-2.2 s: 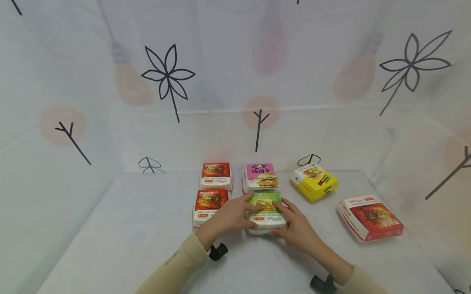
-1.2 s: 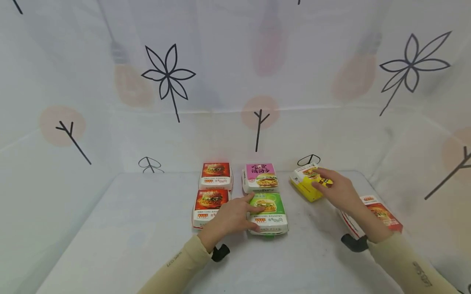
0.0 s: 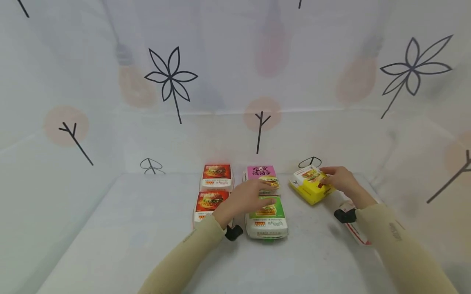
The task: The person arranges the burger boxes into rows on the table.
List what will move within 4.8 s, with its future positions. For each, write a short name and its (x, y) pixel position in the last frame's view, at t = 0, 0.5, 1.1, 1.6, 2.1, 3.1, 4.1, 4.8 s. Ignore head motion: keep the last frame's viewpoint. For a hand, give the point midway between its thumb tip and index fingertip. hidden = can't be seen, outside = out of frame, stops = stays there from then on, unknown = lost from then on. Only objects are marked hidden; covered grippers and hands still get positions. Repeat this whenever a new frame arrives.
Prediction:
left hand: (285, 198) (306, 182) (314, 190) (315, 189) (317, 193) (317, 189) (314, 191) (314, 187)
right hand: (329, 175) (329, 176) (331, 179) (323, 181) (325, 182) (323, 184) (330, 188) (324, 188)

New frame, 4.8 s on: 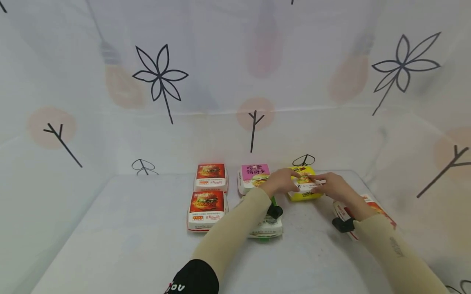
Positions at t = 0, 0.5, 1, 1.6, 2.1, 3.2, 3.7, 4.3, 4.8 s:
red and white burger box: (363, 217) (363, 217) (363, 217) (363, 217) (363, 217) (355, 219) (332, 220) (324, 219) (320, 223)
left hand: (308, 185) (306, 183) (305, 183) (305, 183) (305, 183) (305, 177) (310, 187) (323, 225) (322, 226)
right hand: (318, 185) (315, 182) (315, 181) (323, 180) (362, 189) (374, 215) (348, 217) (335, 218) (341, 217)

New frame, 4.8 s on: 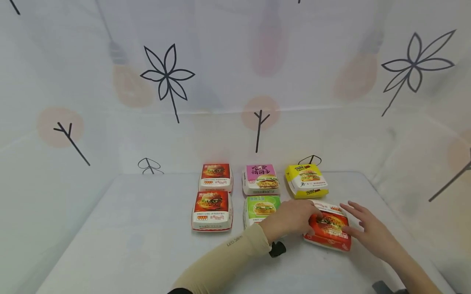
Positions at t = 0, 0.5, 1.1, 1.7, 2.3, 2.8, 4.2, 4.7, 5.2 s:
left hand: (328, 229) (324, 220) (331, 228) (334, 228) (327, 224) stops
right hand: (348, 220) (350, 225) (344, 221) (344, 224) (354, 220) (360, 227) (344, 225) stops

